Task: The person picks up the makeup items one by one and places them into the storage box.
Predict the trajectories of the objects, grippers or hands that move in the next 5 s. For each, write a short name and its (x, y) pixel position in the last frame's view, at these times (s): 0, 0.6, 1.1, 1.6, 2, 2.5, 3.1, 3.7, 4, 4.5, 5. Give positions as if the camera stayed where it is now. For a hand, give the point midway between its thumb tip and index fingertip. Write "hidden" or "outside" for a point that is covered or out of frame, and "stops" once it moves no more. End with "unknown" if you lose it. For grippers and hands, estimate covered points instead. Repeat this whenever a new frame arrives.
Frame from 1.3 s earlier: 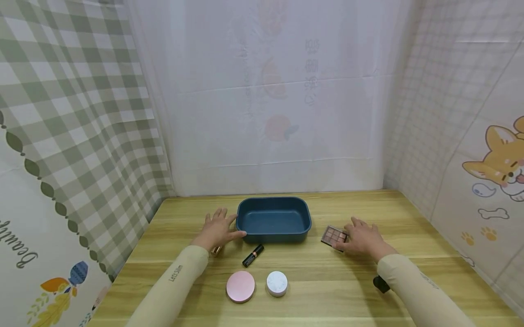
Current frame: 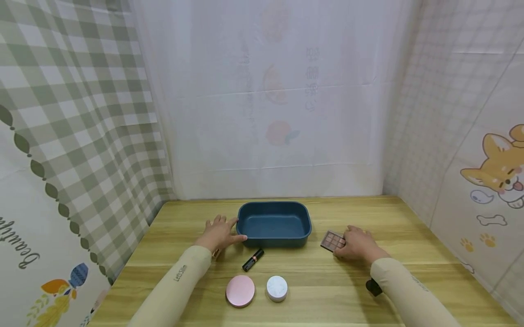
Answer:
square eyeshadow palette: (333, 243) (334, 241) (333, 218) (302, 207) (289, 217) (286, 229) (287, 232) stops
right hand: (348, 249) (349, 249) (347, 226) (313, 209) (300, 220) (298, 232) (299, 229) (307, 221) (307, 221) (305, 230) (293, 247)

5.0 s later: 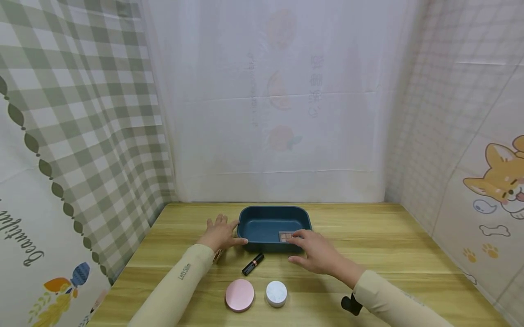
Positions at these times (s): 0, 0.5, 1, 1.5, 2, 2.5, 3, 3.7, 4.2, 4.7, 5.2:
small round white jar: (277, 293) (277, 293) (277, 293) (277, 293) (277, 294) (277, 294) (277, 294) (277, 290) (278, 287) (279, 274) (282, 266)
right hand: (293, 252) (282, 282) (281, 294) (281, 298) (281, 298) (280, 298) (280, 298) (281, 295) (282, 290) (284, 279) (288, 270)

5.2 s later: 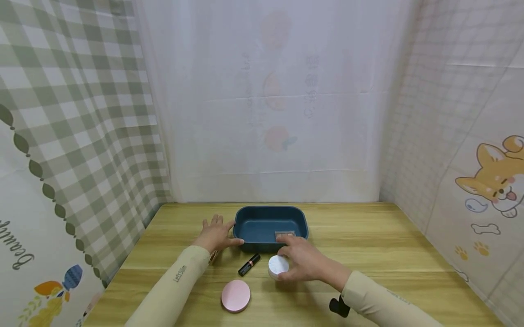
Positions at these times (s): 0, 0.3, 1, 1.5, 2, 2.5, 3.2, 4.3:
small round white jar: (278, 266) (280, 262) (281, 257) (283, 253) (284, 247) (285, 242) (288, 234) (288, 225)
right hand: (284, 270) (284, 267) (286, 261) (286, 255) (289, 251) (290, 245) (293, 237) (295, 230)

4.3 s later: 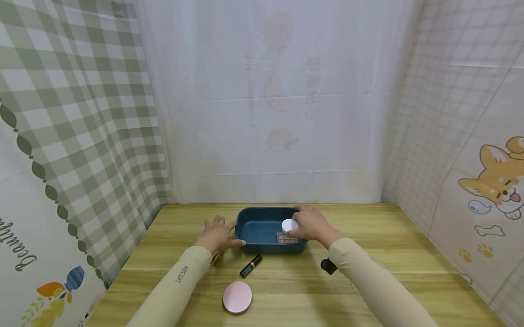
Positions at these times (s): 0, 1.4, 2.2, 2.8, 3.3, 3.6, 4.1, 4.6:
small round white jar: (290, 226) (273, 230) (269, 235) stops
right hand: (296, 231) (278, 235) (274, 239) (273, 241) (275, 235) (276, 233) (277, 234) (278, 238)

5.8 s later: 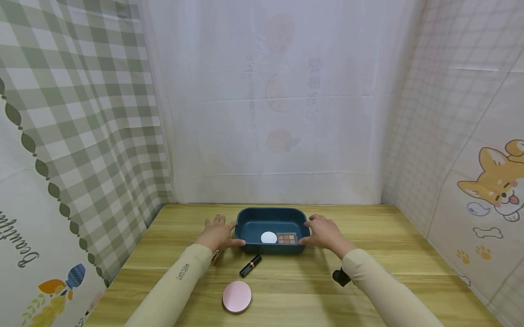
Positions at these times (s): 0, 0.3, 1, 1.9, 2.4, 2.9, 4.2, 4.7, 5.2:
gold lipstick tube: (215, 256) (215, 256) (215, 256) (215, 256) (215, 256) (217, 253) (218, 251) (217, 250) (217, 236)

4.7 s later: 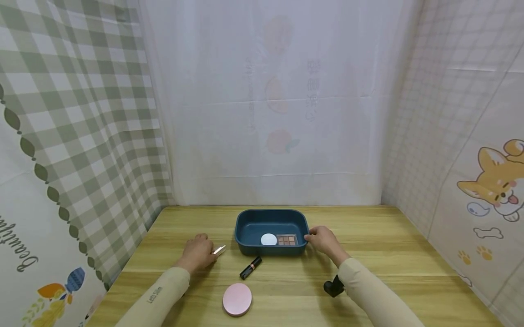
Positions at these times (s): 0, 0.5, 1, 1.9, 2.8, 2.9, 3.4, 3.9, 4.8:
gold lipstick tube: (217, 252) (217, 238) (223, 228) (243, 220) (249, 227) (250, 227) (252, 230) (251, 234) (250, 243)
left hand: (216, 259) (217, 246) (225, 236) (243, 229) (251, 235) (251, 236) (255, 237) (254, 240) (254, 232)

